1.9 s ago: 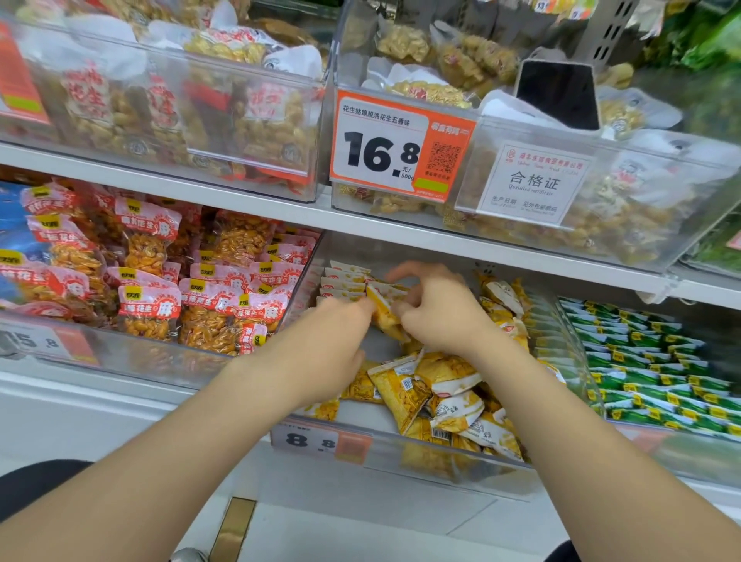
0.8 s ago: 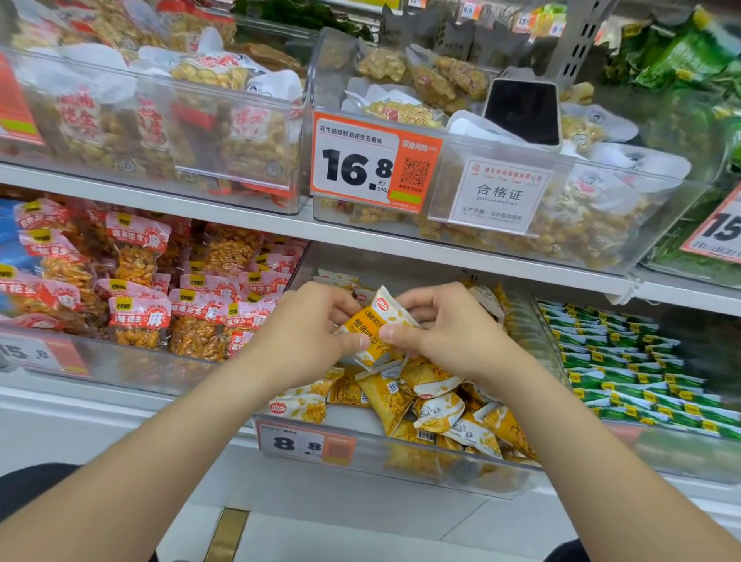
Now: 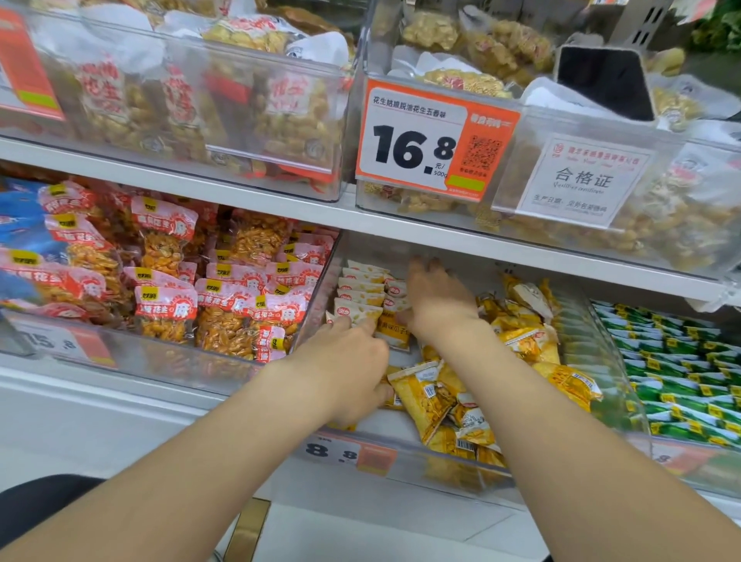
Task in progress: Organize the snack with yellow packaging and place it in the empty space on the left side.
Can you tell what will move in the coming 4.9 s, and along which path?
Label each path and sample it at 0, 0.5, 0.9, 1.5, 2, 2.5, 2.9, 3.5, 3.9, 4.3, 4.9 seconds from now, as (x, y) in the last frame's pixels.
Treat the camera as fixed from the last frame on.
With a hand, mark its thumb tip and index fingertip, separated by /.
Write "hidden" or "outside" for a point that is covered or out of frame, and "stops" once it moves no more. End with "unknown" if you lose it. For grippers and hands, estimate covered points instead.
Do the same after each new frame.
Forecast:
yellow and white snack packet: (421, 397) (421, 397) (423, 404) (423, 329) (429, 318) (420, 326) (410, 338) (416, 329) (394, 332) (403, 320) (403, 320)
yellow and white snack packet: (393, 392) (393, 392) (393, 392) (393, 392) (393, 392) (393, 392) (393, 392) (393, 392) (393, 392) (393, 391) (420, 332)
left hand: (388, 385)/(366, 356) (388, 368)/(367, 364) (392, 363)/(398, 365) (402, 330)/(407, 309) (431, 325)/(428, 311) (432, 330)/(426, 296) (408, 344)/(405, 309) (389, 385)/(374, 364) (382, 389)/(366, 372) (378, 378)/(355, 388) (409, 339)/(395, 300)
right hand: (403, 317)/(415, 272) (405, 317)/(412, 283) (413, 393)/(411, 371) (413, 320)/(425, 322) (450, 294)/(430, 310) (429, 304)/(424, 303) (432, 328)/(452, 320) (413, 322)/(413, 304) (396, 323)/(411, 293) (383, 418)/(404, 376) (425, 324)/(406, 317)

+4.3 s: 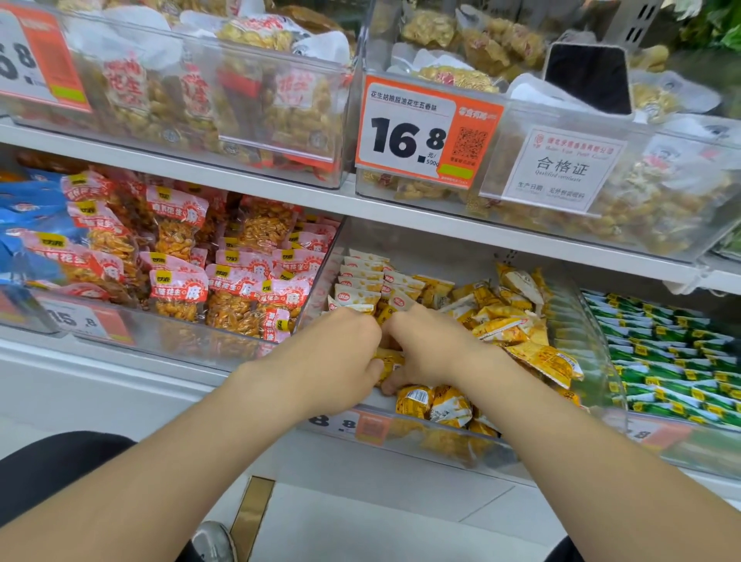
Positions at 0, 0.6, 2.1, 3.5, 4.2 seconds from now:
yellow and white snack packet: (389, 365) (413, 306) (396, 326) (393, 328) (400, 323)
left hand: (376, 356)/(354, 363) (404, 319)/(392, 284) (368, 352)/(353, 357) (357, 353)/(357, 362) (392, 395)/(375, 370)
right hand: (381, 395)/(402, 358) (420, 305)/(403, 299) (384, 335)/(421, 279) (388, 325)/(389, 297) (406, 388)/(430, 344)

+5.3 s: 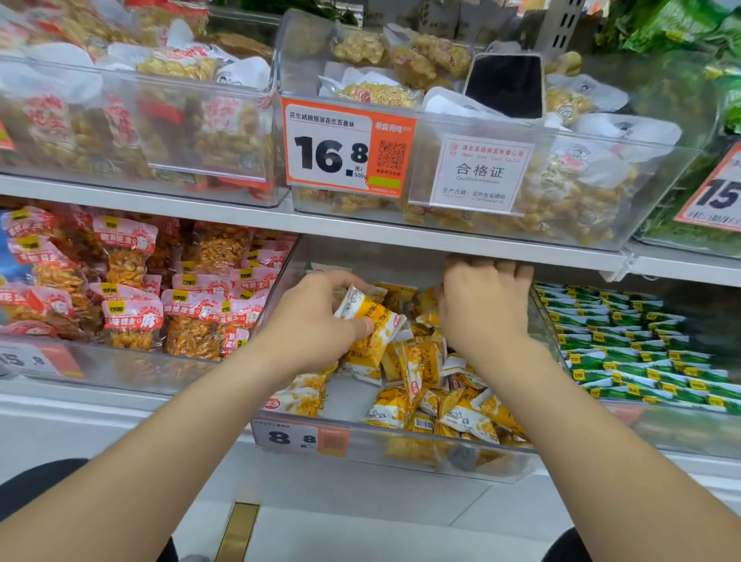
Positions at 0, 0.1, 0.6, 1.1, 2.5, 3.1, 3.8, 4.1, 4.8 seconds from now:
yellow and white snack packet: (370, 328) (369, 317) (344, 305) (331, 360) (336, 355) (334, 365) stops
yellow and white snack packet: hidden hidden hidden hidden hidden hidden (397, 320) (365, 313) (360, 337)
left hand: (375, 321)/(373, 290) (371, 315)/(363, 291) (366, 321)/(347, 288) (320, 354)/(312, 354) (338, 354)/(330, 331) (339, 368)/(329, 344) (367, 346)/(358, 350) (372, 299)/(372, 320) (362, 352)/(356, 333)
right hand: (446, 296)/(456, 275) (412, 277)/(411, 275) (370, 285)/(362, 302) (347, 351)/(357, 344) (364, 331)/(375, 316) (351, 369)/(368, 336) (404, 315)/(401, 303) (373, 349)/(376, 332) (375, 319)/(373, 325)

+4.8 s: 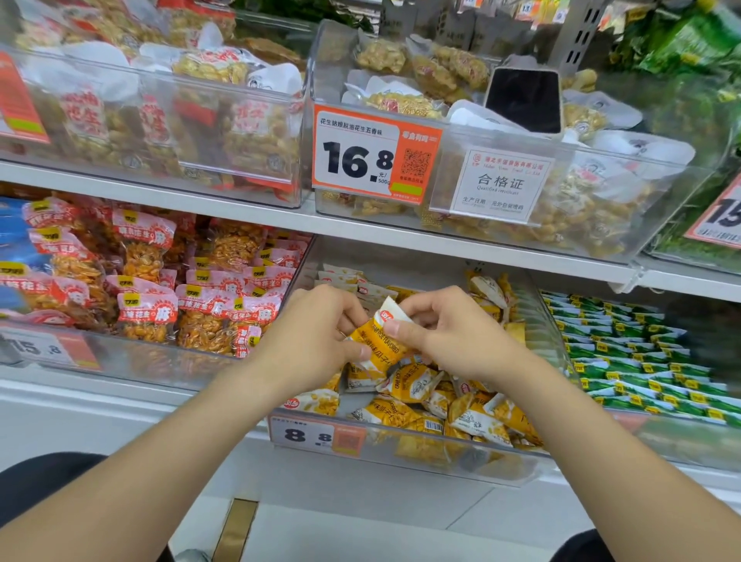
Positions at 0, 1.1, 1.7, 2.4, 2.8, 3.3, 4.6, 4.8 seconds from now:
yellow and white snack packet: (383, 337) (356, 362) (369, 380) (369, 380) (369, 380) (369, 380) hidden hidden
yellow and white snack packet: (411, 384) hidden (402, 384) (406, 334) (402, 363) (403, 338) (367, 379) (367, 379)
yellow and white snack packet: (388, 414) (388, 414) (388, 414) (388, 414) (388, 414) (388, 414) (384, 410) (383, 394)
left hand: (374, 352)/(369, 334) (334, 348)/(338, 336) (336, 369)/(355, 363) (388, 294)/(402, 314) (400, 347)/(407, 340) (408, 360)/(402, 333) (338, 370)/(365, 374) (343, 372)/(361, 378)
right hand: (388, 321)/(385, 326) (360, 361)/(380, 355) (403, 389)/(401, 377) (387, 334)/(376, 314) (401, 312)/(402, 304) (415, 295)/(400, 321) (392, 445)/(392, 408) (395, 395)/(389, 378)

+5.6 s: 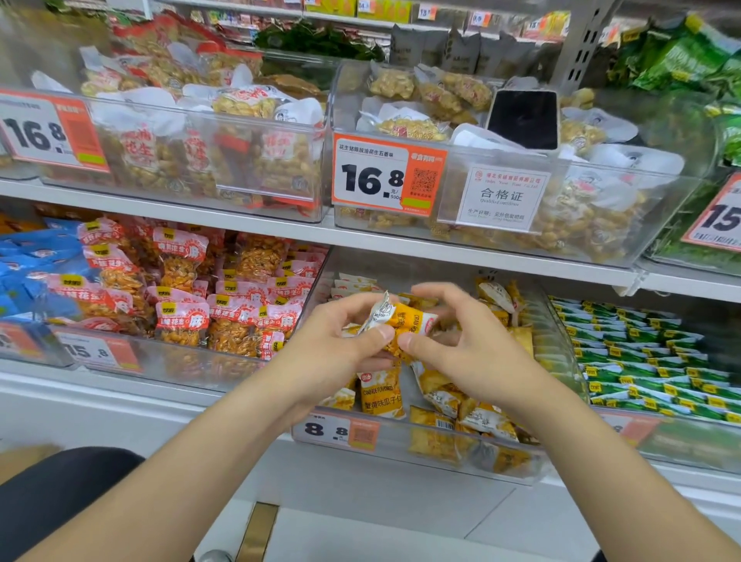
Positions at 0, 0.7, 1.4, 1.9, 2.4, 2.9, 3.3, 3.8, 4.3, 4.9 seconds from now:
yellow and white snack packet: (401, 323) (408, 330) (387, 391) (385, 389) (379, 393) (379, 391) (390, 400) stops
yellow and white snack packet: hidden hidden hidden hidden hidden hidden (439, 380) (424, 342) (408, 333) (418, 358)
left hand: (391, 328)/(403, 301) (388, 305)/(385, 329) (343, 373)/(367, 352) (343, 369)/(363, 348) (342, 366)/(363, 347) (344, 367)/(369, 358) (374, 371)/(394, 373) (423, 351)/(415, 323) (406, 343)/(394, 311) (364, 347)/(376, 336)
right hand: (398, 338)/(404, 301) (414, 329)/(409, 339) (391, 402)/(387, 369) (379, 397)/(381, 363) (374, 411)/(384, 362) (363, 402)/(405, 352) (450, 408)/(447, 370) (448, 323)/(441, 328) (419, 343)/(426, 331) (412, 354)/(413, 343)

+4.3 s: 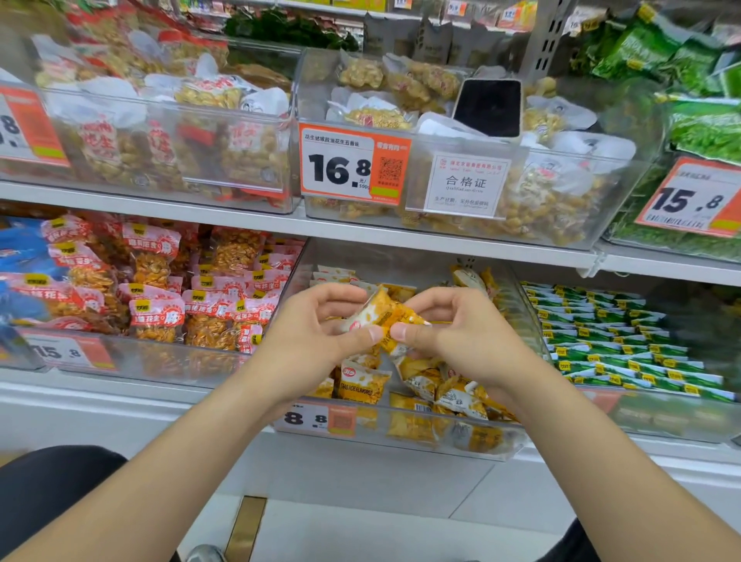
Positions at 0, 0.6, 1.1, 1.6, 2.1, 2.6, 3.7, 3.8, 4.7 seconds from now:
yellow and white snack packet: (384, 321) (395, 345) (359, 386) (352, 382) (353, 373) (363, 389) (359, 394) stops
yellow and white snack packet: hidden hidden (393, 301) (393, 301) (393, 301) (393, 301) (398, 294) (401, 288) (380, 302)
left hand: (380, 330)/(368, 299) (340, 336)/(352, 325) (308, 361)/(345, 351) (324, 357)/(341, 344) (355, 363)/(351, 351) (362, 381)/(340, 380) (393, 326)/(379, 301) (391, 321)/(379, 300) (374, 285)/(377, 296)
right hand: (393, 330)/(400, 317) (387, 340)/(389, 330) (359, 412)/(376, 370) (349, 399)/(367, 371) (344, 398)/(367, 374) (417, 321)/(404, 312) (423, 303)/(414, 290) (431, 299)/(424, 284) (382, 317)/(384, 303)

